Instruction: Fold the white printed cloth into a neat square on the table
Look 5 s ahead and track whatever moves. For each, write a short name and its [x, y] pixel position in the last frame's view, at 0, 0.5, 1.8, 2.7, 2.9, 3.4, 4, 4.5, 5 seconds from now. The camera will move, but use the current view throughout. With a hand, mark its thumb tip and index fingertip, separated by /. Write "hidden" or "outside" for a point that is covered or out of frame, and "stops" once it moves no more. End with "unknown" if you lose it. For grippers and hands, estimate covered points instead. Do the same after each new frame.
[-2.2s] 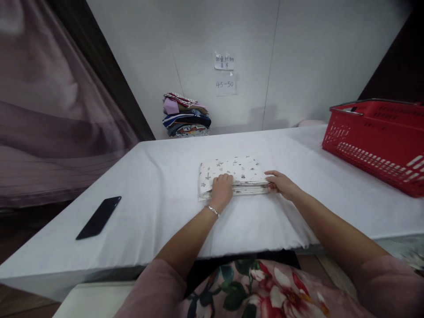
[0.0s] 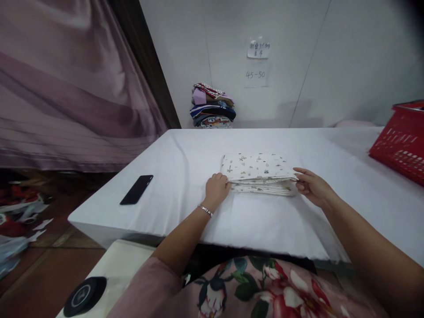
left hand: [228, 184]/[227, 184] [226, 183]/[224, 184] [238, 177]/[239, 173] [246, 184]/[247, 185] [246, 185]/[247, 186] [247, 190]/[249, 187] [257, 186]/[257, 176] [256, 188]/[258, 177] [243, 171]/[238, 163]
right hand: [295, 175]/[294, 170] [290, 185]/[288, 179] [282, 182]/[278, 176] [274, 187]/[268, 184] [274, 190]/[267, 186] [275, 190]/[268, 185] [279, 178]/[273, 178] [254, 169]/[258, 160] [262, 167]/[265, 160]

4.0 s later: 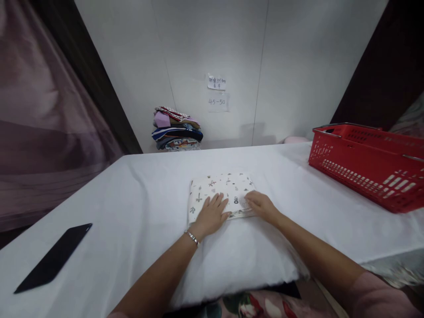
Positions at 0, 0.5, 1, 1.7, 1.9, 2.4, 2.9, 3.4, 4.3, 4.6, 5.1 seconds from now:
left hand: [229, 212]/[229, 200] [229, 215]/[229, 201] [214, 197]/[209, 188] [216, 186]/[210, 179] [216, 186]/[210, 179] [199, 197]/[188, 193] [197, 198]/[188, 194] [222, 217]/[223, 213] [228, 215]/[229, 213] stops
right hand: [248, 200]/[243, 200] [225, 192]/[228, 181] [232, 189]/[235, 181] [231, 183]/[234, 175] [231, 183]/[233, 175] [254, 194]/[259, 184] [257, 202]/[257, 191] [245, 215]/[240, 213] [244, 211]/[240, 212] [246, 216]/[240, 212] [249, 214]/[241, 211]

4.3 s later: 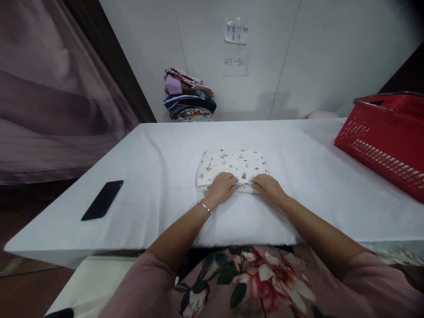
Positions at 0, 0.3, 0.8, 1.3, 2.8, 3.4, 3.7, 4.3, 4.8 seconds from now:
left hand: [238, 186]/[238, 184] [238, 183]/[237, 185] [238, 183]/[236, 185] [237, 183]/[237, 185] [233, 188]/[235, 185] [227, 191]/[234, 189] [237, 181]/[239, 174] [239, 184]/[239, 173] [224, 171]/[219, 162]
right hand: [253, 184]/[249, 184] [255, 189]/[249, 184] [259, 187]/[250, 184] [257, 188]/[251, 185] [261, 189]/[250, 185] [260, 193]/[250, 189] [260, 195]/[250, 190] [240, 165]/[246, 156] [242, 167]/[248, 161]

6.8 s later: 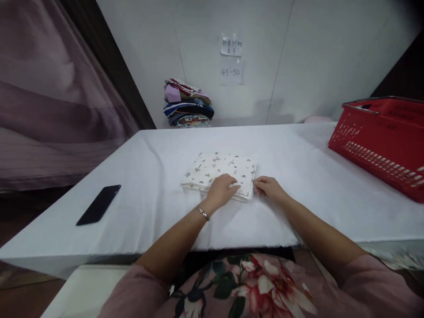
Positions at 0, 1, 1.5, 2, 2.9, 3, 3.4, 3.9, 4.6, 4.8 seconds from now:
left hand: [237, 186]/[236, 183] [249, 195]/[247, 199] [249, 198]/[248, 198] [247, 192]/[246, 195] [249, 202]/[248, 198] [248, 201]/[248, 198] [245, 192]/[246, 191] [246, 197]/[248, 195] [244, 193]/[247, 190] [245, 194]/[248, 190]
right hand: [254, 184]/[255, 185] [251, 190]/[254, 194] [251, 190]/[255, 194] [252, 188]/[255, 194] [250, 197]/[253, 202] stops

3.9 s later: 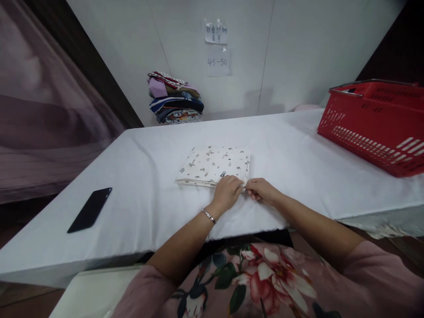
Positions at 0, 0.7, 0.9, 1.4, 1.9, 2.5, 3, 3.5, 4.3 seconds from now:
left hand: [242, 187]/[244, 185] [240, 184]/[242, 180] [241, 185]/[243, 181] [241, 188]/[244, 185] [239, 190]/[243, 185] [237, 190]/[243, 185] [239, 189]/[245, 186] [245, 191]/[249, 186] [186, 170]/[182, 173]
right hand: [245, 187]/[249, 190] [247, 186]/[251, 190] [244, 188]/[249, 191] [245, 187]/[249, 189] [250, 177]/[250, 178] [248, 151]/[243, 149] [250, 151]/[244, 150] [231, 176]/[225, 168] [231, 185]/[224, 172]

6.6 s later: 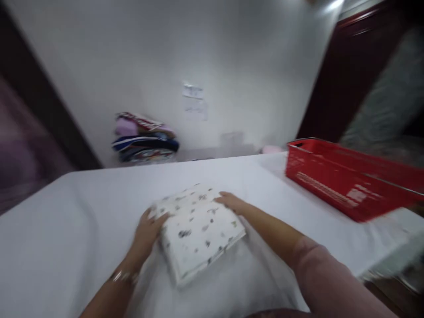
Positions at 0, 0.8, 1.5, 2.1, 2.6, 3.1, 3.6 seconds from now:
white printed cloth: [195, 228] [204, 224] [203, 226] [197, 232] stops
left hand: [193, 208]/[191, 209] [174, 223]/[159, 218] [164, 235]/[168, 230] [172, 264]/[172, 258] [176, 269]/[171, 256] stops
right hand: [213, 200]/[215, 195] [220, 218]/[225, 206] [224, 220]/[225, 211] [184, 275]/[180, 265] [186, 267]/[182, 271] [187, 275]/[180, 271] [187, 277]/[180, 272]

